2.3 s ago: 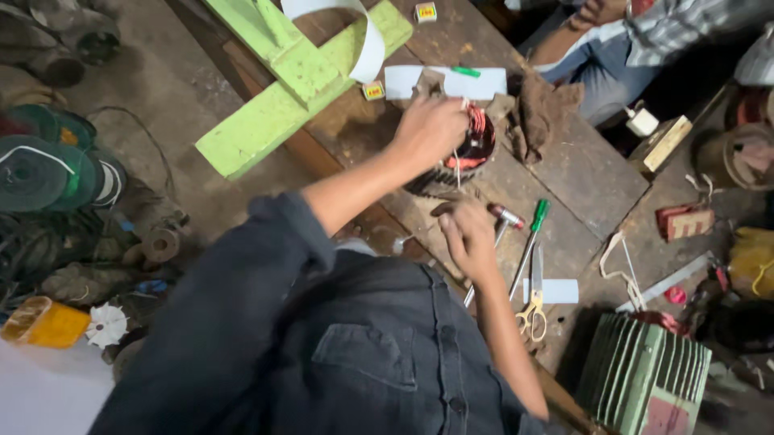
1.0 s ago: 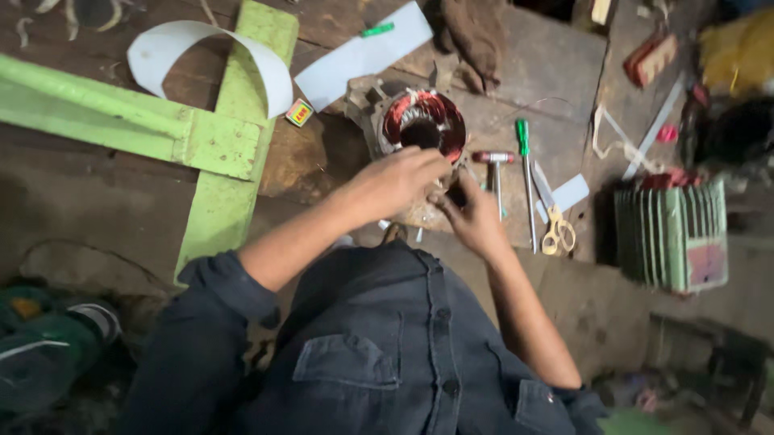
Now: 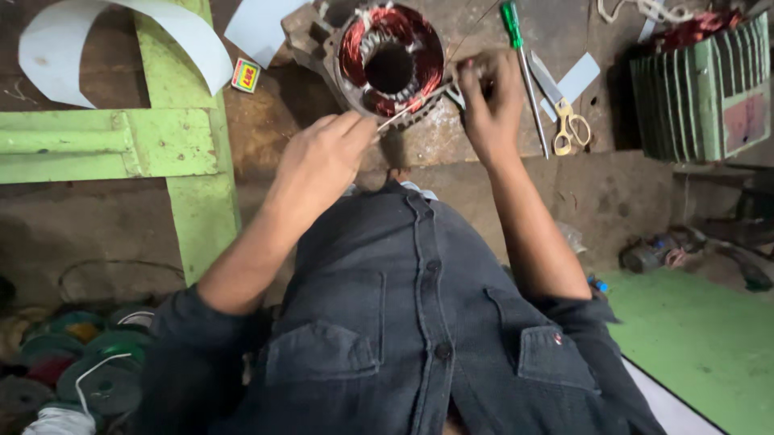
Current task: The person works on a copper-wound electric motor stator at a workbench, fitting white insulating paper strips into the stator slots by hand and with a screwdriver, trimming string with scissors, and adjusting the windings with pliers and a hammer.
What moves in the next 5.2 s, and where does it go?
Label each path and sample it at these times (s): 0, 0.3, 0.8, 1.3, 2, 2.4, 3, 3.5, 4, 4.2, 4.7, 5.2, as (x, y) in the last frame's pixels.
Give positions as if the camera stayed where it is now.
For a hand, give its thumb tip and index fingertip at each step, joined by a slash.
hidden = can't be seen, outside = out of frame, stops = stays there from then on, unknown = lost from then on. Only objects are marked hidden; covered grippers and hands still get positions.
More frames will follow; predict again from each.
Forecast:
gold-handled scissors: (562, 110) (562, 110) (561, 101) (560, 108) (445, 104) (452, 96) (552, 104) stops
white binding string: (394, 117) (413, 106) (413, 102) (438, 75) (393, 102) (432, 125) (360, 148) (306, 165) (306, 165) (306, 165) hidden hidden
left hand: (376, 138)/(376, 130) (400, 123)/(381, 124) (410, 135)/(399, 119) (438, 101)/(439, 96) (437, 136)/(435, 130) (442, 154)/(441, 147) (376, 132)/(367, 108) (376, 96)/(379, 96) (375, 109)/(394, 107) (378, 93)/(393, 93) (352, 167)/(345, 150) (325, 177)/(316, 168)
right hand: (459, 74)/(469, 78) (434, 108)/(436, 103) (564, 115)/(576, 100) (560, 142)/(562, 139) (447, 142)/(476, 99) (476, 127)/(479, 109) (558, 123)/(568, 117) (548, 136)/(564, 131) (541, 168)/(558, 163) (533, 168)/(550, 163) (476, 176)/(479, 156) (389, 157)/(395, 157)

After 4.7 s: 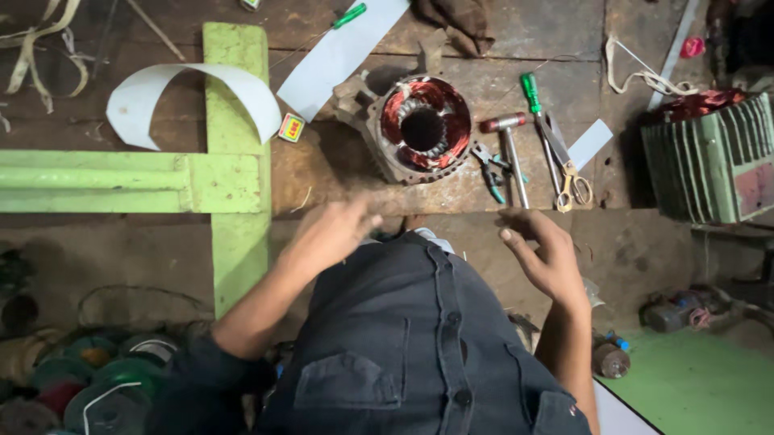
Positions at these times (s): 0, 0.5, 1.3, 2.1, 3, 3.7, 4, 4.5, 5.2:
thin copper wire piece: hidden (392, 221) (342, 231) hidden hidden hidden hidden hidden hidden
left hand: (384, 217)/(377, 201) (363, 228)/(355, 219) (291, 269)/(284, 253) (421, 216)/(422, 216) (433, 160)/(426, 149) (414, 173)/(434, 147) (403, 170)/(421, 156) (402, 171)/(410, 160) (401, 166)/(415, 152)
right hand: (499, 230)/(501, 212) (419, 210)/(424, 210) (423, 204)/(427, 209) (452, 169)/(433, 172) (449, 140)/(442, 148) (443, 158)/(437, 152) (431, 166)/(448, 146) (431, 174)/(433, 168) (425, 181)/(430, 169)

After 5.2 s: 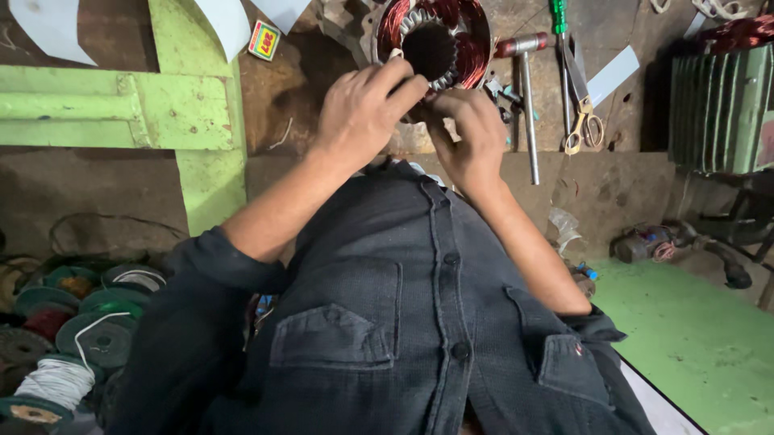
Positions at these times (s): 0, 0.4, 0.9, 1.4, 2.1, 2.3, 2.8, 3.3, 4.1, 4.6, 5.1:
teal-handled pliers: (501, 94) (501, 94) (501, 94) (501, 94) (501, 94) (501, 94) (501, 94) (501, 94) (501, 94) (501, 94) (506, 63)
small red-headed hammer with steel handle: (527, 87) (527, 87) (527, 87) (527, 87) (527, 87) (527, 87) (527, 87) (527, 87) (527, 87) (527, 87) (542, 38)
left hand: (404, 96)/(421, 79) (394, 105)/(406, 78) (424, 105)/(449, 76) (548, 139)/(573, 123) (584, 113)/(577, 98) (549, 66)/(537, 51) (500, 74)/(497, 64) (497, 57)/(484, 50) (487, 78)/(490, 68) (478, 94)/(488, 74) (334, 58)/(307, 40)
right hand: (431, 115)/(438, 102) (415, 126)/(412, 92) (501, 54)/(505, 26) (597, 174)/(598, 168) (609, 65)/(598, 56) (562, 73)/(549, 64) (515, 65)/(519, 50) (499, 39)/(499, 21) (491, 43)/(479, 35) (480, 23)/outside (503, 72)/(504, 38)

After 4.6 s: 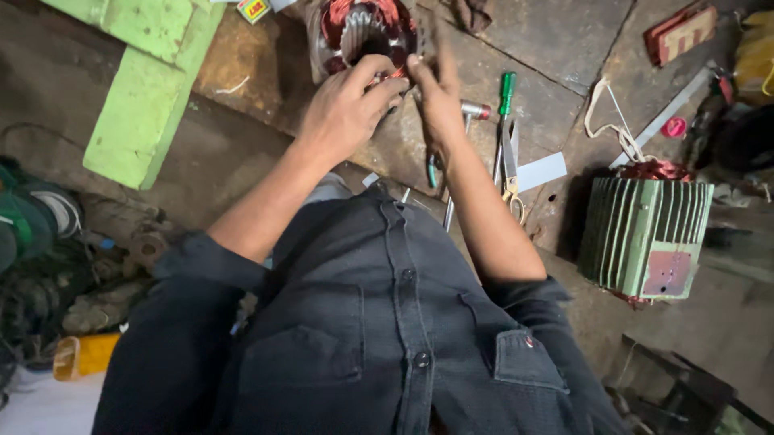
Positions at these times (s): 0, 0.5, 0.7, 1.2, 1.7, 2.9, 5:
copper-wound motor stator: (363, 42) (363, 42) (365, 50) (389, 57) (422, 41) (398, 23) (392, 41)
teal-handled pliers: (433, 160) (451, 123) (467, 116) (460, 126) stops
small red-headed hammer with steel handle: (466, 133) (485, 114) (504, 118) (485, 142) stops
left hand: (388, 100)/(397, 80) (273, 13)/outside outside outside outside/(381, 30) (428, 75)/(394, 71) outside
right hand: (421, 61)/(437, 24) (448, 132)/(456, 103) (449, 123)/(472, 96) (426, 95)/(460, 71) (467, 39)/(474, 26) outside (439, 39)/(484, 35)

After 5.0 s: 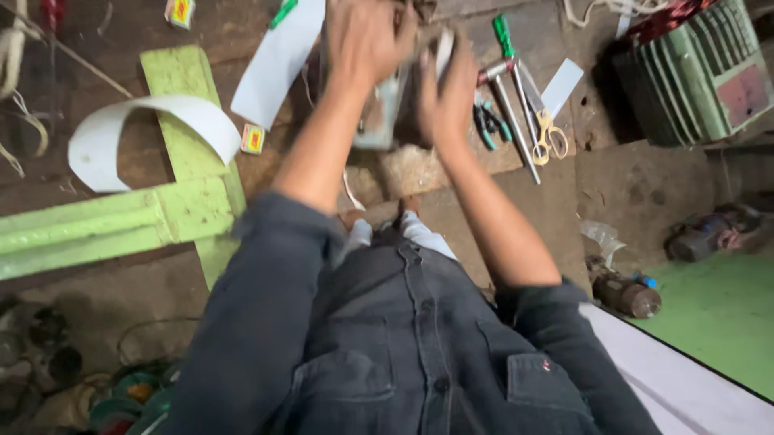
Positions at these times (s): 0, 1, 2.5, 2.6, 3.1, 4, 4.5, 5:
copper-wound motor stator: (385, 85) (383, 143) stops
left hand: (415, 17)/(392, 29) (373, 179)/(363, 165) (388, 155)/(365, 139) (374, 137)/(339, 114) (360, 111)/(337, 86) (354, 131)/(319, 107) (354, 118)/(319, 104) (308, 168)/(276, 157)
right hand: (425, 56)/(461, 25) (449, 173)/(443, 171) (417, 172)/(411, 144) (411, 148)/(406, 126) (372, 99)/(358, 79) (358, 104)/(347, 80) (390, 85)/(375, 66) (507, 118)/(512, 103)

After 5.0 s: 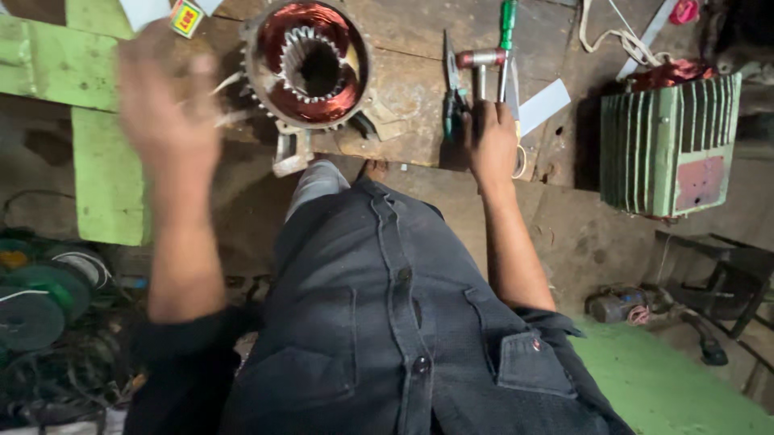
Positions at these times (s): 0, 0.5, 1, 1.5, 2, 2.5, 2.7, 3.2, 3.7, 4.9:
copper-wound motor stator: (308, 66) (308, 66) (308, 66) (316, 70) (321, 75) (323, 77) (323, 79) (322, 80) (322, 77) (324, 72)
long green-handled screwdriver: (503, 73) (501, 77) (501, 77) (508, 87) (418, 151) (367, 97) (367, 100) (394, 127) (362, 136) (395, 160)
left hand: (202, 62)/(166, 32) (315, 130)/(308, 89) (346, 112)/(335, 99) (316, 126)/(332, 87) (297, 114)/(318, 82) (282, 105)/(307, 88) (296, 109)/(304, 88) (305, 122)/(297, 91) (287, 112)/(304, 86) (296, 105)/(313, 76)
right hand: (474, 114)/(485, 101) (498, 98)/(515, 96) (500, 101)/(517, 106) (522, 119)/(523, 117) (430, 153)/(453, 152) (382, 112)/(392, 118) (373, 122)/(377, 119) (374, 150)/(379, 148) (359, 137)/(357, 132) (362, 129)/(361, 125)

